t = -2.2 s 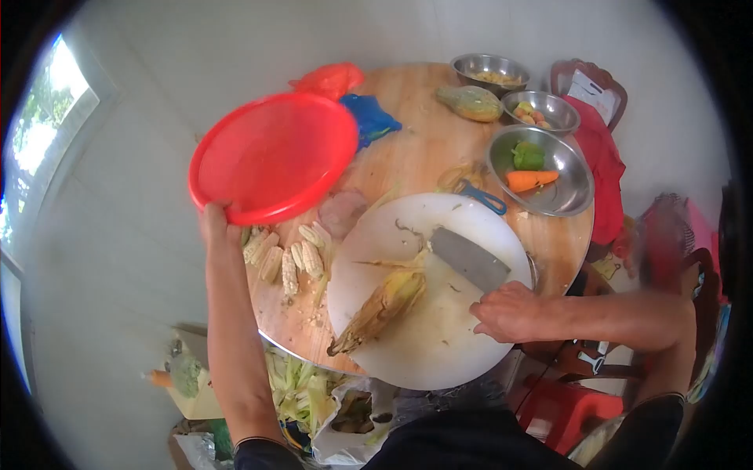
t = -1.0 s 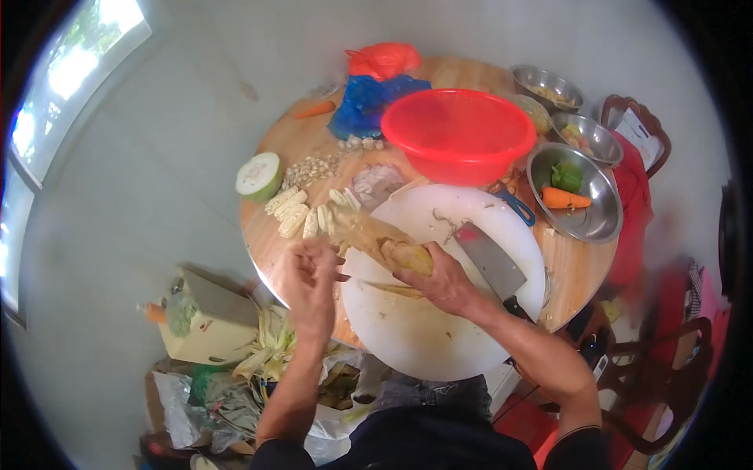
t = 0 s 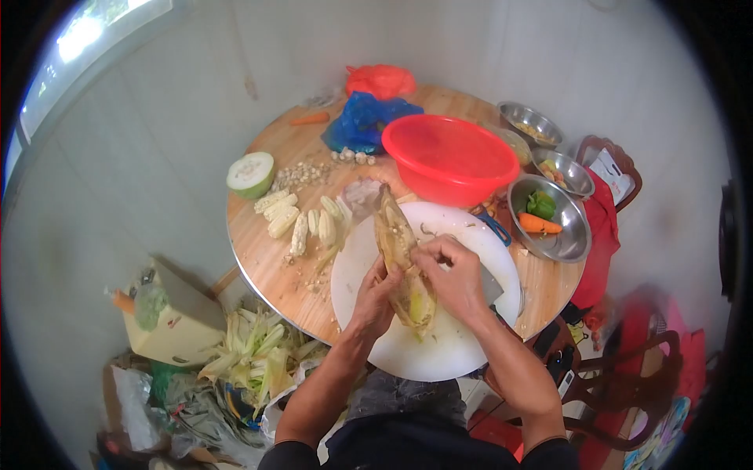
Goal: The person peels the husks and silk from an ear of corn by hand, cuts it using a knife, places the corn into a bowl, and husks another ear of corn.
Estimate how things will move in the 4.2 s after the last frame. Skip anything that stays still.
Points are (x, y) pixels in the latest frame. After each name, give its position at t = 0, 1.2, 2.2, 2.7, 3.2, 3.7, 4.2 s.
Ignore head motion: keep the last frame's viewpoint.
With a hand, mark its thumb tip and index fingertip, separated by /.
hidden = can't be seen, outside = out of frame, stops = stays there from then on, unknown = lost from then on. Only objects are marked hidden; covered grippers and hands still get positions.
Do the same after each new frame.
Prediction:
ear of corn: (402, 260) (411, 249) (412, 248) (398, 257) (410, 255) (418, 255) (419, 257)
left hand: (400, 266)/(405, 246) (405, 257)/(404, 234) (406, 248)/(415, 238) (378, 248)/(399, 239) (397, 260)/(414, 244) (409, 267)/(419, 245) (401, 256)/(421, 245)
right hand: (417, 258)/(420, 254) (418, 255)/(424, 238) (416, 296)/(420, 290) (424, 340)/(426, 332) (427, 260)/(435, 248) (443, 255)/(446, 254) (446, 267)/(446, 267)

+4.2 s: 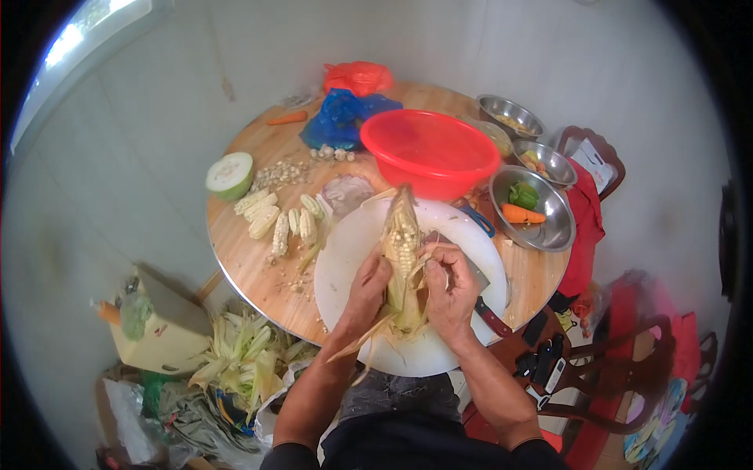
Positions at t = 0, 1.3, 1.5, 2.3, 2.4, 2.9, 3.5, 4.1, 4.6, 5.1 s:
ear of corn: (402, 251) (389, 250) (389, 250) (385, 248) (374, 243) (367, 245) (388, 246) (397, 253) (398, 255) (351, 248)
left hand: (384, 251)/(404, 239) (388, 265)/(392, 233) (391, 268)/(392, 235) (387, 251)/(381, 226) (370, 244)/(368, 223) (347, 226)/(358, 222) (397, 254)/(391, 227) (407, 277)/(403, 235) (407, 276)/(408, 237) (330, 217)/(341, 217)
right hand: (431, 260)/(431, 260) (415, 246)/(414, 231) (412, 247)/(410, 234) (423, 239)/(415, 233) (433, 243)/(427, 241) (432, 320)/(427, 318) (411, 254)/(417, 244) (422, 252)/(419, 242) (434, 231)/(428, 227) (461, 302)/(454, 313)

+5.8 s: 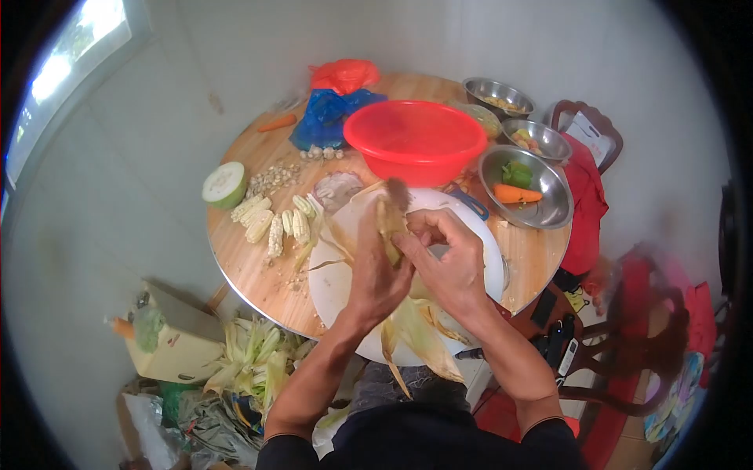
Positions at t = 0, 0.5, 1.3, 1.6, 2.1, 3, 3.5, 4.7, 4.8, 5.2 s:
ear of corn: (393, 237) (407, 246) (408, 248) (406, 244) (385, 244) (360, 233) (377, 225) (370, 224) (350, 223) (353, 229)
cleaver with red handle: (447, 257) (447, 257) (447, 257) (447, 257) (447, 257) (447, 257) (448, 240) stops
left hand: (414, 249)/(383, 200) (428, 274)/(407, 209) (426, 254)/(410, 216) (419, 246)/(410, 214) (383, 230)/(378, 210) (366, 197)/(349, 179) (403, 238)/(368, 188) (380, 221)/(377, 207) (341, 211)/(350, 202) (340, 204)/(351, 204)
right hand: (404, 241)/(413, 223) (426, 239)/(428, 225) (446, 236)/(438, 239) (426, 230)/(420, 232) (443, 263)/(434, 262) (431, 290)/(429, 275) (474, 267)/(473, 257) (429, 215)/(418, 206) (453, 235)/(448, 235) (416, 306)/(411, 313)

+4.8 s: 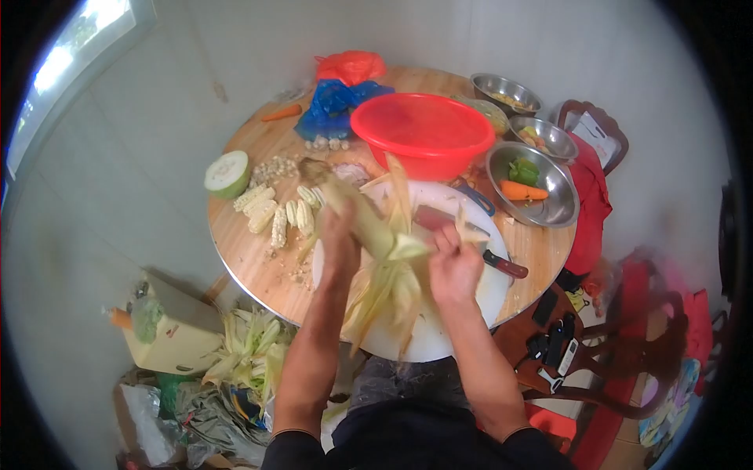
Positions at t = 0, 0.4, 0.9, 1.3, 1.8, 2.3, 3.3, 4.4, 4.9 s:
ear of corn: (358, 214) (361, 220) (403, 222) (410, 230) (404, 231) (366, 221) (396, 236) stops
left hand: (350, 201)/(358, 193) (348, 194)/(359, 195) (420, 229)/(413, 203) (431, 244)/(420, 203) (409, 233)/(411, 193) (350, 200)/(368, 192) (382, 219)/(399, 201) (377, 211)/(392, 196) (390, 210)/(399, 192)
right hand: (462, 229)/(457, 229) (423, 301)/(417, 307) (415, 214)/(421, 195) (420, 206)/(425, 212) (444, 254)/(441, 251) (431, 287)/(427, 290) (407, 233)/(416, 223) (396, 214)/(404, 205) (413, 230)/(420, 226)

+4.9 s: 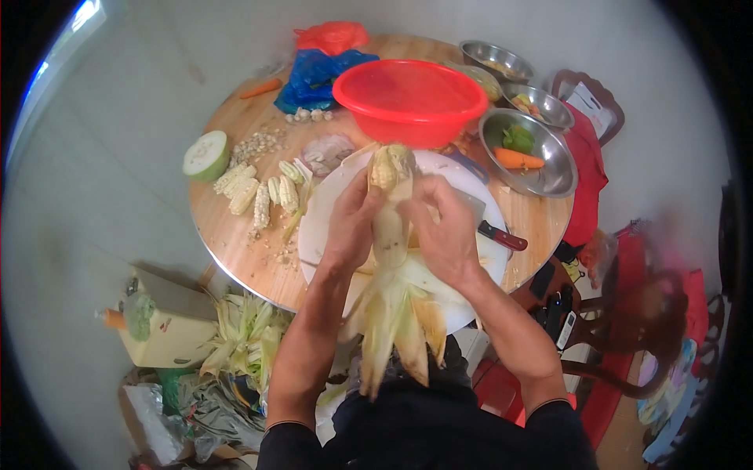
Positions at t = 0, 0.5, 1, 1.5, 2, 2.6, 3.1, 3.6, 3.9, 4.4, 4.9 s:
ear of corn: (391, 208) (364, 193) (355, 199) (364, 204) (390, 205) (392, 207) (402, 209) (380, 206) (369, 204) (360, 211) (384, 205)
bunch of corn husks: hidden hidden hidden hidden hidden hidden hidden hidden (432, 253) (431, 253) (423, 273)
left hand: (377, 181)/(386, 161) (349, 172)/(370, 168) (331, 173)/(350, 170) (333, 173)/(370, 176) (398, 197)/(397, 171) (375, 178)/(399, 170) (398, 192)/(407, 170) (359, 176)/(386, 171) (347, 178)/(370, 171) (335, 181)/(356, 174) (358, 195)/(382, 183)
right hand: (404, 203)/(411, 198) (412, 246)/(418, 242) (407, 297)/(413, 290) (427, 249)/(427, 248) (382, 179)/(409, 160) (392, 233)/(412, 223) (412, 224)/(430, 223) (412, 288)/(416, 283) (414, 298)/(427, 286) (408, 289)/(405, 285) (393, 253)/(413, 206)

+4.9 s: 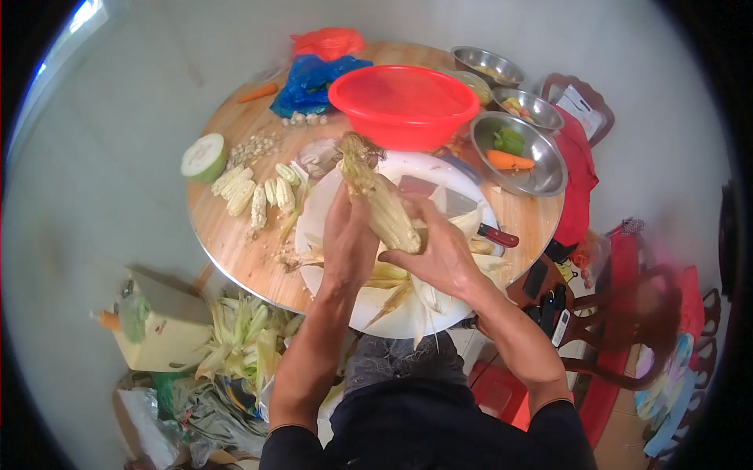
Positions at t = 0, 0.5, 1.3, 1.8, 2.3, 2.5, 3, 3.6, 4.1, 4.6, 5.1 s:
ear of corn: (381, 200) (364, 210) (320, 204) (266, 248) (363, 282) (407, 276) (438, 279) (446, 283) (448, 283) (450, 289) (459, 293)
bunch of corn husks: (418, 273) (417, 286) (430, 259) (221, 280) (246, 340) stops
left hand: (357, 190)/(379, 179) (324, 195)/(353, 176) (308, 192)/(330, 186) (227, 251)/(277, 218) (329, 279)/(372, 254) (381, 274)/(420, 267) (415, 271)/(447, 269) (428, 278)/(452, 270) (429, 280)/(450, 270) (427, 280)/(458, 273) (435, 285)/(463, 271)
right hand: (390, 246)/(409, 202) (391, 270)/(397, 240) (408, 226)/(417, 213) (278, 254)/(290, 240) (400, 303)/(411, 298) (418, 323)/(442, 313) (473, 293)/(479, 301) (461, 316)/(473, 312) (475, 316)/(474, 307) (482, 317)/(471, 314) (472, 327)/(472, 323)

